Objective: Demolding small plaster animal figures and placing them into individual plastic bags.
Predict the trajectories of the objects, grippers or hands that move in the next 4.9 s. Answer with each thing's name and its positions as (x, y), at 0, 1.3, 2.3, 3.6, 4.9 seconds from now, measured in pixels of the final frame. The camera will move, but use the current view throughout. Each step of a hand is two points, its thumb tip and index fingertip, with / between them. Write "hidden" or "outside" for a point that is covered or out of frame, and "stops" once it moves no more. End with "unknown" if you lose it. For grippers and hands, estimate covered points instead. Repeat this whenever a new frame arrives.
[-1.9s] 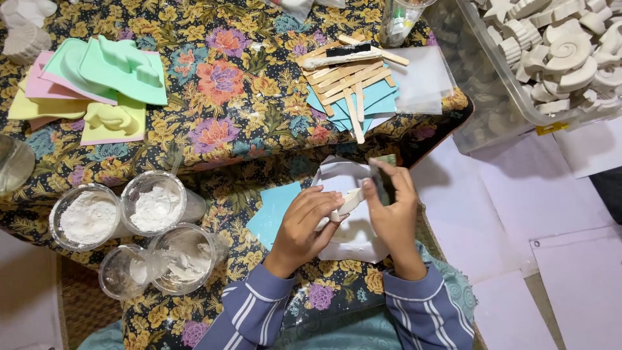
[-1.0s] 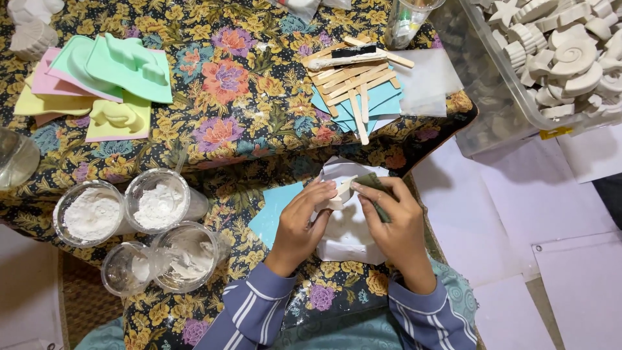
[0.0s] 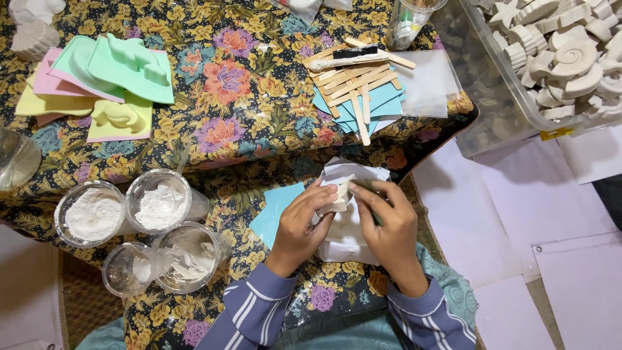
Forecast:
dark green sandpaper piece: (369, 190) (383, 186) (381, 197) (387, 189) (364, 202)
right hand: (358, 196)/(352, 190) (376, 186)/(368, 180) (372, 208)/(337, 192) (376, 194)/(389, 159) (358, 210)/(341, 201)

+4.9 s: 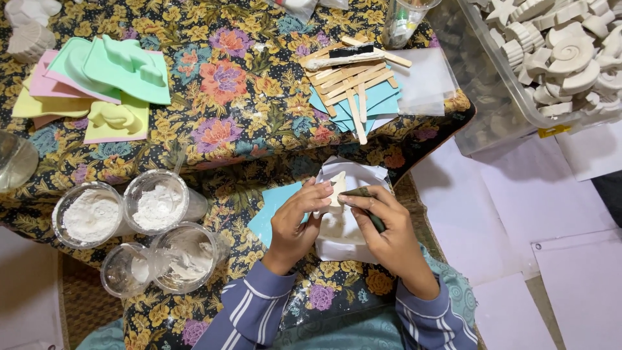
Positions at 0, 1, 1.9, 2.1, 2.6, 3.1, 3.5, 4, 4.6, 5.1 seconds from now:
dark green sandpaper piece: (363, 200) (372, 202) (387, 190) (387, 197) (379, 193) (381, 188) (377, 186) (372, 206) (366, 196) (357, 207)
left hand: (329, 201)/(330, 201) (336, 206)/(329, 204) (337, 206)/(322, 202) (329, 208)/(314, 198) (343, 212)/(335, 208) (332, 204)/(320, 204) (341, 207)/(327, 198) (334, 203)/(328, 195) (335, 213)/(326, 214) (334, 213)/(323, 215)
right hand: (357, 208)/(340, 200) (363, 206)/(350, 192) (381, 201)/(353, 177) (385, 226)/(348, 187) (372, 204)/(341, 184) (380, 201)/(349, 172) (376, 199)/(347, 167) (360, 212)/(357, 201) (357, 208)/(351, 187) (350, 219)/(337, 199)

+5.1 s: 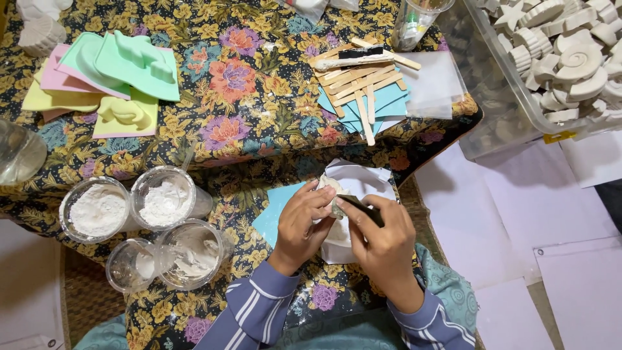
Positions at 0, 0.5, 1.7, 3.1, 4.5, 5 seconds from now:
white plaster animal figure: (332, 195) (335, 198) (341, 209) (344, 208) (343, 206) (332, 198)
left hand: (337, 213)/(326, 215) (341, 205)/(331, 211) (345, 213)/(330, 219) (339, 212)/(333, 221) (344, 211)/(333, 214) (329, 213)/(314, 202)
right hand: (353, 219)/(341, 200) (362, 213)/(345, 198) (365, 206)/(348, 203) (372, 215)/(355, 211) (369, 205)/(349, 196) (359, 225)/(346, 203)

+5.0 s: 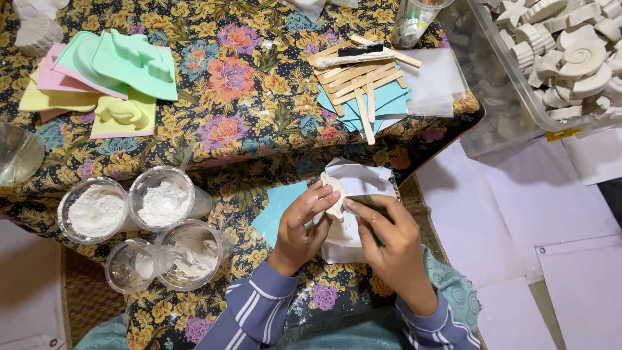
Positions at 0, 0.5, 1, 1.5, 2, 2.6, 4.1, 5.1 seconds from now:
white plaster animal figure: (333, 196) (333, 193) (334, 193) (335, 196) (333, 195) (331, 198) (334, 198) (352, 214)
left hand: (331, 211)/(316, 200) (329, 212)/(322, 189) (329, 210)/(325, 192) (335, 213)/(332, 197) (333, 209)/(332, 193) (335, 206)/(330, 192) (339, 208)/(329, 196) (335, 205)/(351, 198)
right hand: (361, 224)/(348, 201) (355, 226)/(340, 205) (355, 225)/(342, 203) (359, 218)/(345, 196) (363, 214)/(351, 189) (362, 207)/(340, 198) (353, 214)/(360, 195) (362, 220)/(358, 208)

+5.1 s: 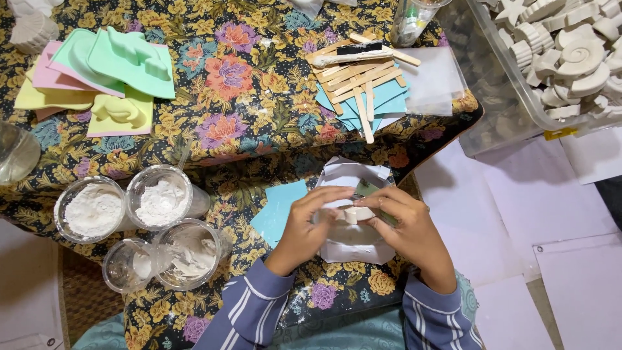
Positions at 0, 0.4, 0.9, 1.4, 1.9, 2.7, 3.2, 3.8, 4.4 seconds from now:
white plaster animal figure: (353, 213) (353, 212) (357, 207) (356, 203) (354, 210) (347, 203) (351, 207) (351, 207) (331, 210)
left hand: (337, 203)/(353, 196) (343, 205)/(350, 196) (351, 209)/(358, 194) (328, 194)/(341, 183) (329, 193)/(343, 201) (348, 213)/(344, 194) (351, 212)/(352, 197) (347, 217)/(350, 198) (345, 209)/(338, 197)
right hand: (363, 219)/(360, 207) (363, 220)/(359, 210) (363, 215)/(359, 209) (367, 208)/(366, 199) (360, 215)/(361, 206) (353, 216)/(356, 190) (350, 230)/(355, 193) (360, 223)/(368, 183) (344, 240)/(340, 183)

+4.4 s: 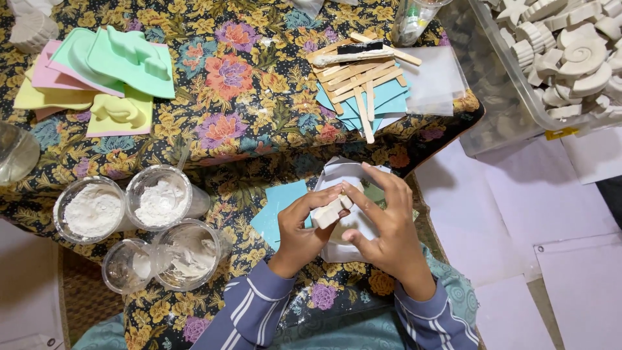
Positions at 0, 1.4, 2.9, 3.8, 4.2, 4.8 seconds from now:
white plaster animal figure: (330, 211) (330, 200) (337, 215) (345, 221) stops
dark green sandpaper piece: (374, 196) (398, 188) (382, 206) (380, 210) (376, 216) (374, 217)
left hand: (345, 210)/(337, 198) (328, 203)/(330, 193) (350, 221)/(338, 208) (340, 219)/(345, 204) stops
right hand: (344, 242)/(340, 185) (396, 195)/(394, 188) (372, 213)/(363, 212) (367, 218)/(358, 218) (364, 221)/(354, 223) (365, 220)/(357, 225)

